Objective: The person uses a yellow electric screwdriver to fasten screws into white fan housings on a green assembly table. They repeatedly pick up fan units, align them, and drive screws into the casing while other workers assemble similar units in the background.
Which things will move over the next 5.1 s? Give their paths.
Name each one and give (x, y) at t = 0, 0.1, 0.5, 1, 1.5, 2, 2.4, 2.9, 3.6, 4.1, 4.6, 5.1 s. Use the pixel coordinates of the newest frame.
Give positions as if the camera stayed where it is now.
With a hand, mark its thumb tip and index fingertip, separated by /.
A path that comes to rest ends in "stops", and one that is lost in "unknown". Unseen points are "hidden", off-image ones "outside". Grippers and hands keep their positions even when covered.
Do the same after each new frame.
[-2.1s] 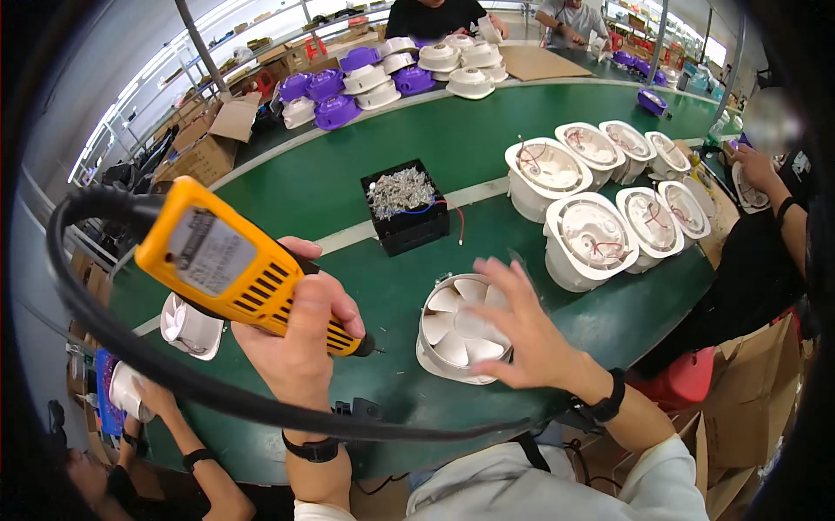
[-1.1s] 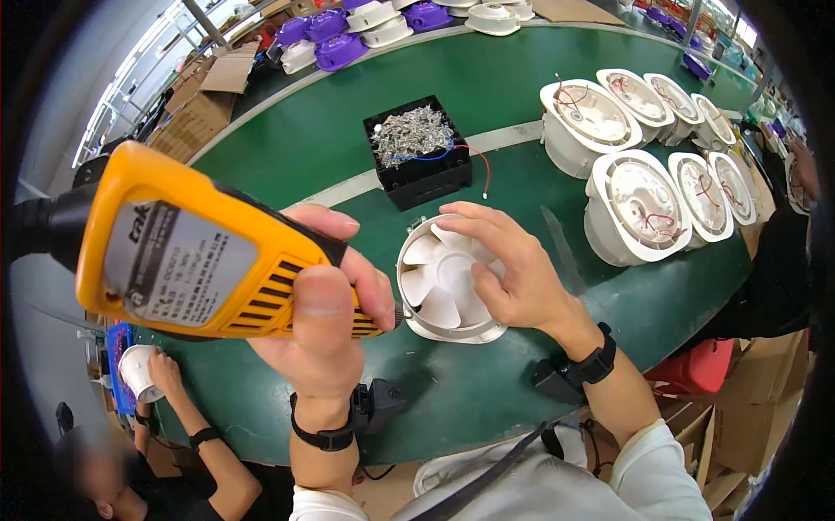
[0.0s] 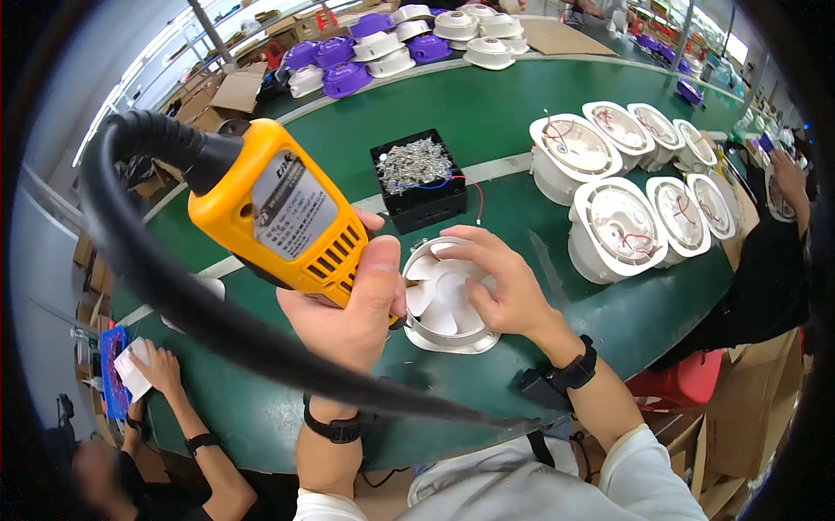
yellow electric screwdriver: (290, 221) (260, 236) (269, 232) (229, 258) (293, 276) (303, 272) (305, 252) (294, 239) (237, 245) (243, 225) (307, 221) (321, 244)
left hand: (385, 242)/(363, 222) (373, 243)/(347, 223) (355, 247)/(353, 217) (309, 280)/(326, 218) (276, 363)/(367, 215) (302, 351)/(379, 226) (289, 329)/(381, 219) (287, 316)/(376, 223) (247, 334)/(339, 213) (246, 312)/(347, 211) (324, 315)/(395, 225) (338, 329)/(395, 247)
right hand: (475, 284)/(449, 253) (475, 283)/(449, 252) (474, 281)/(450, 253) (487, 249)/(479, 221) (494, 248)/(478, 219) (498, 254)/(492, 219) (498, 256)/(491, 220) (493, 261)/(494, 221) (463, 234)/(454, 219) (490, 252)/(488, 260) (490, 252)/(494, 263) (482, 254)/(488, 262)

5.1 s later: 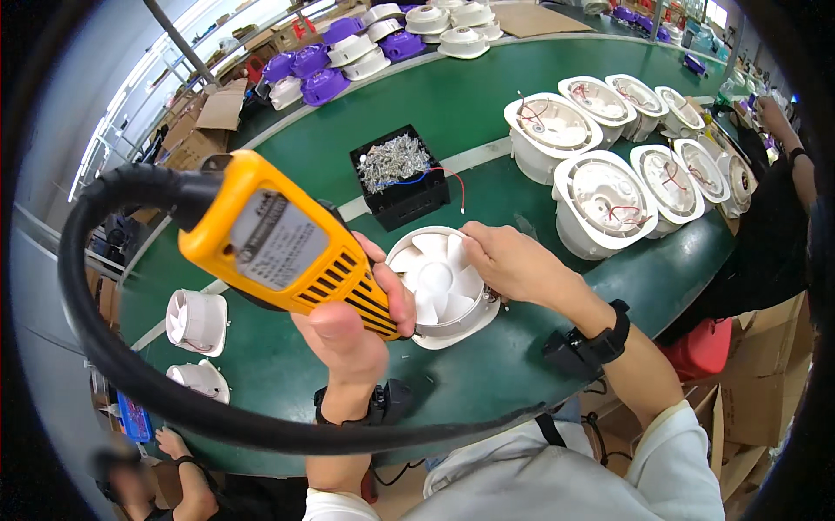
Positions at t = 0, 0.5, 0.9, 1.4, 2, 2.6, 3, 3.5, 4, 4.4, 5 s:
yellow electric screwdriver: (290, 247) (234, 250) (252, 263) (309, 273) (349, 254) (366, 281) (228, 275) (151, 323) (144, 328) (139, 325) (141, 318)
white fan housing with purple plate: (441, 285) (437, 278) (433, 289) (441, 290) (458, 294) (404, 283) (431, 280) (433, 259) (446, 280) (452, 248) (478, 262)
left hand: (304, 324)/(367, 243) (221, 315)/(294, 219) (248, 352)/(359, 237) (328, 372)/(397, 248) (373, 365)/(420, 256) (385, 383)/(419, 248) (238, 373)/(326, 238) (143, 390)/(208, 246) (120, 390)/(180, 253) (117, 386)/(169, 252) (123, 381)/(179, 250)
right hand: (465, 242)/(474, 249) (452, 228)/(457, 236) (446, 238)/(464, 255) (457, 249)/(481, 270) (459, 247)/(486, 274) (452, 246)/(477, 264) (451, 230)/(457, 261) (460, 283)/(475, 192) (491, 333)/(454, 318) (495, 304)/(495, 227) (516, 237)/(527, 206)

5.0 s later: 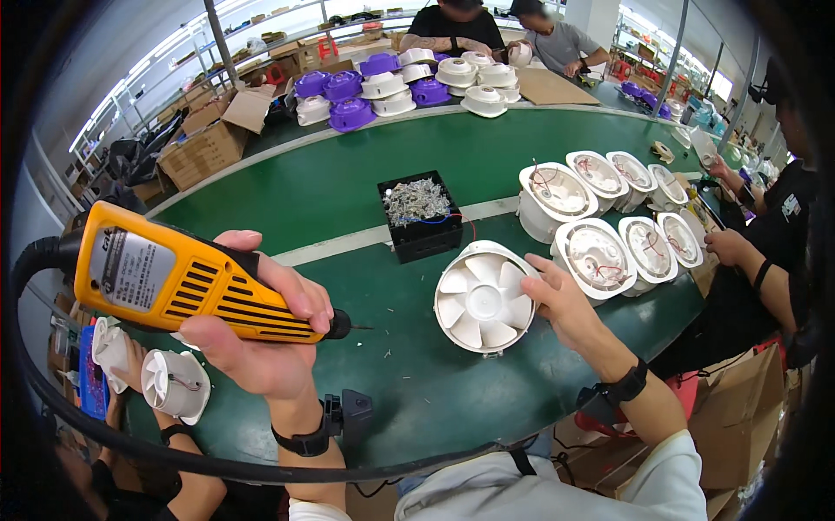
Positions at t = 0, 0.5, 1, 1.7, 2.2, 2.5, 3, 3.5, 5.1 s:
yellow electric screwdriver: (198, 280) (193, 282) (203, 278) (205, 281) (209, 290) (157, 342) (159, 334) (202, 334) (191, 323)
white fan housing with purple plate: (487, 298) (483, 310) (487, 319) (588, 348) (595, 353) (595, 353) (595, 353) (595, 353) (512, 280)
left hand: (165, 341)/(248, 227) (168, 340)/(244, 227) (171, 331)/(242, 225) (173, 329)/(245, 218) (163, 334)/(238, 225) (124, 392)/(178, 250) (123, 383)/(180, 248) (138, 380)/(191, 250) (159, 361)/(204, 254)
right hand: (521, 280)/(526, 259) (527, 312)/(523, 263) (509, 362)/(532, 265) (589, 401)/(589, 398) (502, 420)/(491, 386) (451, 350)/(483, 307) (396, 322)/(412, 282) (579, 409)/(624, 340) (522, 326)/(541, 276)

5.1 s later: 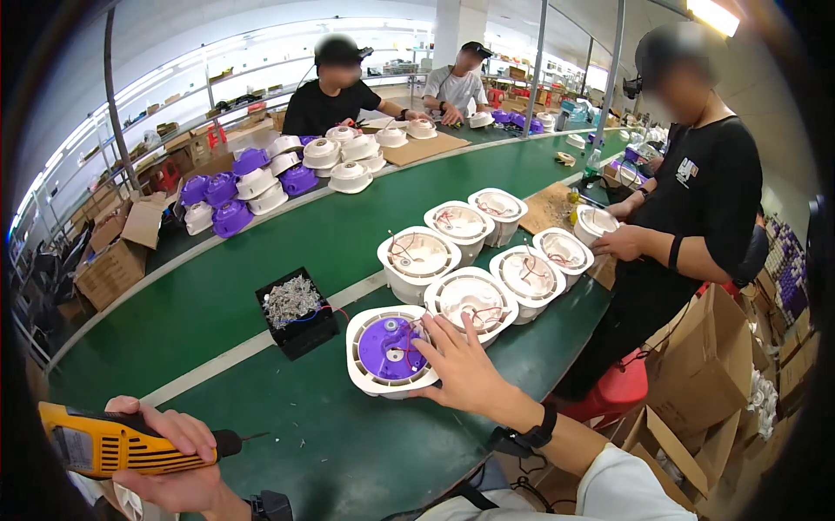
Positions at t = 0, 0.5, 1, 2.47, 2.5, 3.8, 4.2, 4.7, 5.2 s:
yellow electric screwdriver: (130, 443) (119, 451) (143, 484) outside (145, 518) (127, 500) (151, 513) (164, 466) (176, 465)
white fan housing with purple plate: (393, 352) (372, 316) stops
white fan housing: hidden (119, 421) (119, 421) (206, 407) (208, 405) (397, 438) (349, 416) (352, 407) (358, 403)
left hand: (118, 471)/(125, 391) (118, 488)/(125, 398) (160, 518)/(166, 447) unknown
right hand: (417, 389)/(418, 341) (418, 342)/(399, 305) (219, 426)/(203, 409) (213, 434)/(206, 411) (217, 430)/(209, 409) (453, 469)/(454, 455) (379, 458)/(368, 421) (365, 455)/(348, 388) (371, 452)/(351, 390)

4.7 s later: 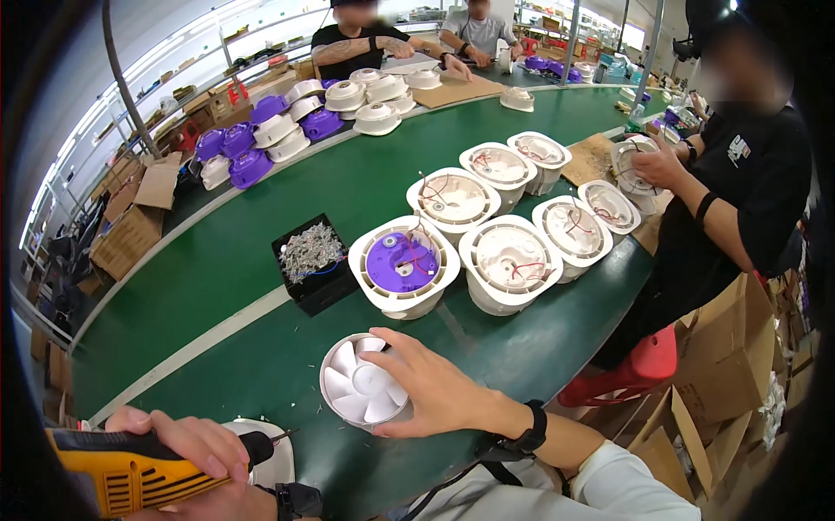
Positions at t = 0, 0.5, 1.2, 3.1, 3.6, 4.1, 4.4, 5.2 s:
yellow electric screwdriver: (150, 469) (163, 467) (168, 458) hidden hidden hidden (151, 405) (159, 384)
right hand: (382, 428)/(366, 353) (389, 425)/(369, 357) (380, 432)/(346, 355) (392, 426)/(361, 350) (401, 425)/(364, 355) (393, 418)/(364, 353) (385, 380)/(361, 341) (417, 360)/(368, 329)

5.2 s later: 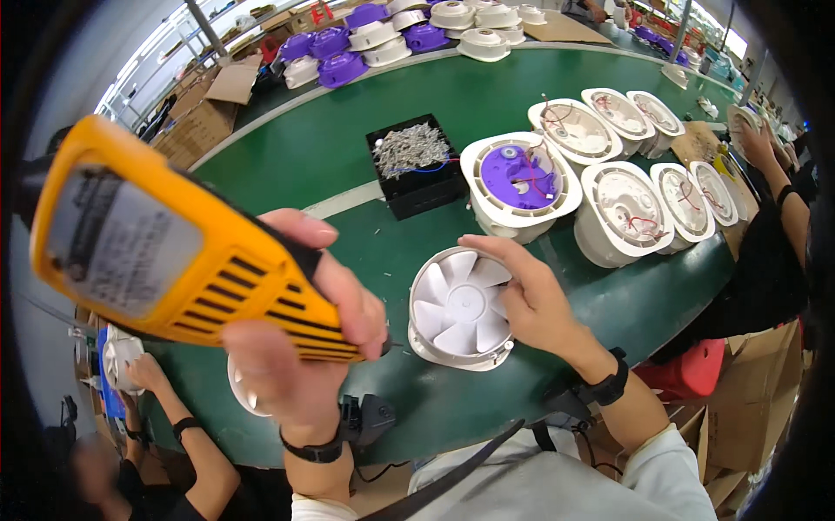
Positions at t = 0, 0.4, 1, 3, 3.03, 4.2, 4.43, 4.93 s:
yellow electric screwdriver: (189, 254) (275, 236) (283, 222) (159, 298) (158, 297) (237, 274) (293, 262) (314, 264)
left hand: (194, 340)/(314, 219) (349, 326)/(369, 229) (367, 308)/(385, 228) (157, 357)/(221, 237) (157, 357)/(221, 237) (266, 364)/(350, 238) (360, 363)/(389, 245) (392, 353)/(404, 252)
right hand: (516, 291)/(473, 242) (512, 293)/(469, 262) (512, 293)/(469, 270) (402, 348)/(409, 334) (403, 349)/(410, 334) (475, 351)/(476, 258) (480, 357)/(461, 264) (479, 354)/(457, 269)

